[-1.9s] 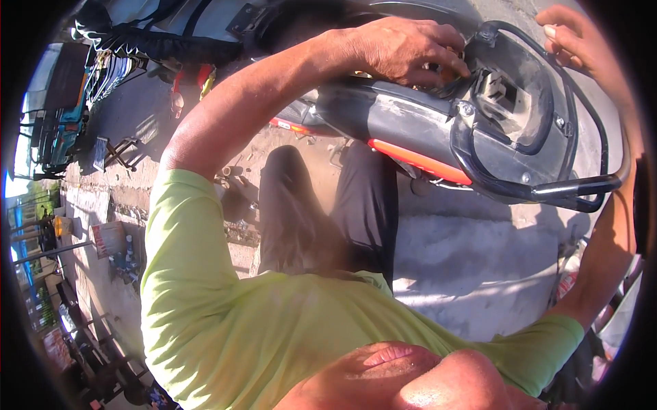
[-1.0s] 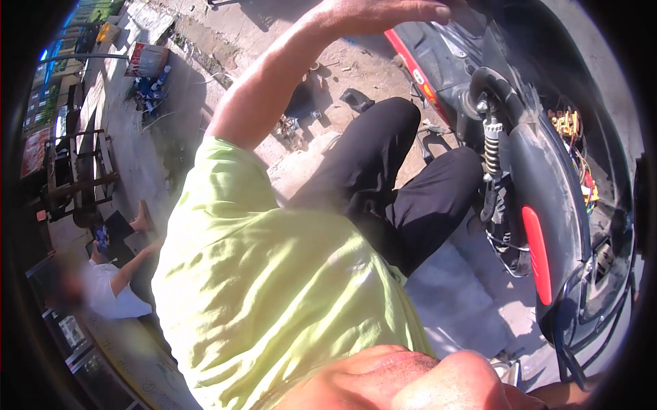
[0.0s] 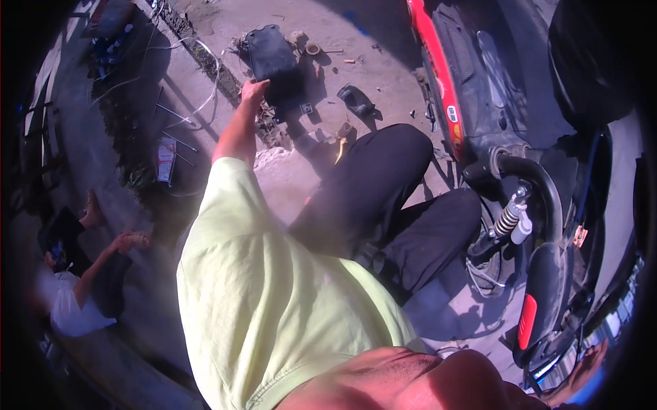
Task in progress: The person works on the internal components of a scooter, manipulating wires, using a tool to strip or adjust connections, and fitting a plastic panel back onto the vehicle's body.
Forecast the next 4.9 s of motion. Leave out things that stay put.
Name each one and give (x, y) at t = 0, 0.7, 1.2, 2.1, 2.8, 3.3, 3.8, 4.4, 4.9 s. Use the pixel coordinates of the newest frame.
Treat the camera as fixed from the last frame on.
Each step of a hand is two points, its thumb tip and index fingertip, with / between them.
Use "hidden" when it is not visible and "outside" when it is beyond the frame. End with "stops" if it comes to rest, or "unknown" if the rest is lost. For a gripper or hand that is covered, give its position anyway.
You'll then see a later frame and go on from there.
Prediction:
dark gray plastic scooter panel: (271, 56) (487, 95) (586, 148) (598, 216) (570, 162) (572, 160) (573, 163) (571, 162) (561, 180)
left hand: (272, 79)/(261, 81) (248, 29)/(256, 5) unknown
right hand: (600, 357)/(603, 345) (598, 336)/(599, 325) unknown

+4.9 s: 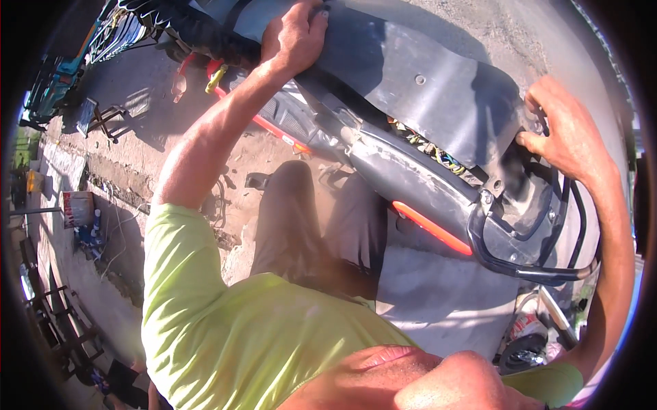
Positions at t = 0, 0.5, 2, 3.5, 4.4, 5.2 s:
dark gray plastic scooter panel: (418, 84) (421, 82) (469, 142) (476, 152) (424, 118) (423, 120)
left hand: (324, 13)/(317, 4) (318, 13)/outside (458, 147)/(470, 113) (458, 178)/(483, 150) (360, 103)/(369, 74) (363, 107)/(388, 72)
right hand: (532, 136)/(542, 110) (535, 141)/(536, 124) (538, 149)/(542, 137) (530, 157)/(535, 157) (499, 174)/(497, 129) (483, 171)/(485, 123)

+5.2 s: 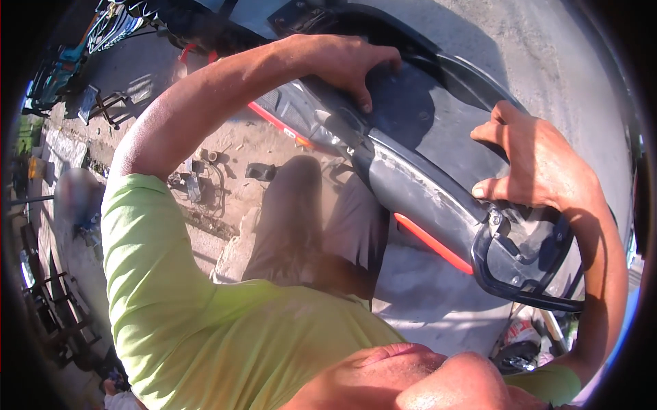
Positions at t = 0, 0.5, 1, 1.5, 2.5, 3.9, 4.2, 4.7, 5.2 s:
dark gray plastic scooter panel: (429, 123) (431, 117) (426, 117) (449, 113) (456, 117) (427, 118) (432, 128) (426, 121) (429, 130)
left hand: (365, 105)/(394, 68) (370, 79)/(379, 45) (336, 74)/(369, 64) (365, 13)/outside (387, 88)/(395, 84) (357, 57)/(361, 39) (383, 108)/(386, 83) (392, 121)/(373, 101) (405, 118)/(398, 80)
right hand: (490, 186)/(497, 133) (496, 188)/(494, 131) (492, 184)/(486, 130) (501, 189)/(489, 130) (507, 193)/(492, 131) (496, 181)/(483, 127) (498, 186)/(489, 132) (504, 190)/(496, 139) (493, 183)/(499, 138)

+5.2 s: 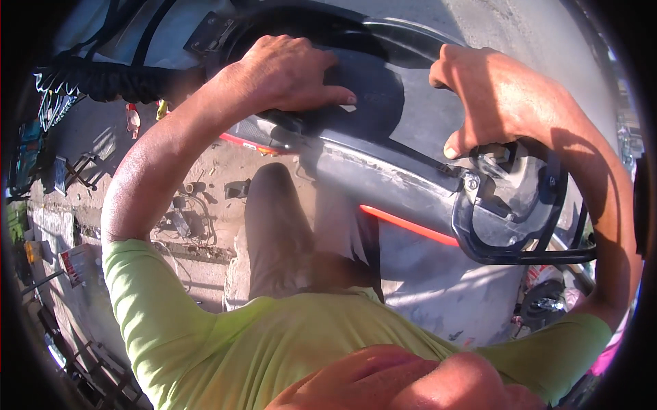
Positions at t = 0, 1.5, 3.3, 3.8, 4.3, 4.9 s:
dark gray plastic scooter panel: (385, 102) (309, 59) (291, 73) (367, 78) stops
white woven sack: (236, 269) (236, 269) (236, 269) (236, 269) (233, 286) (236, 286)
left hand: (348, 100)/(333, 62) (425, 171)/(452, 114) (443, 162)/(452, 132) (183, 180)/(183, 170) (238, 257)/(240, 257) (262, 188)/(261, 187)
right hand: (463, 143)/(458, 91) (487, 46)/(469, 4) unknown

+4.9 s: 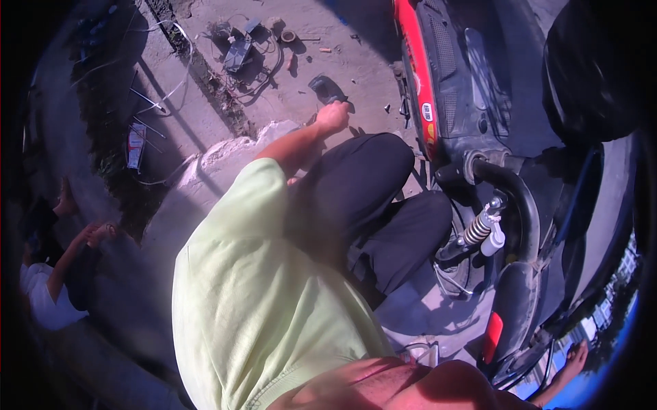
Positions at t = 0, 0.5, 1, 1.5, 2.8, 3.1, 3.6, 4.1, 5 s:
small metal bolt: hidden hidden hidden (357, 90) (605, 319) (599, 342) (597, 337) (548, 334) (540, 319)
left hand: (345, 117)/(344, 114) (357, 111)/(356, 106) (383, 109)/(383, 102) (358, 97)/(355, 94) (609, 317)/(619, 308) unknown

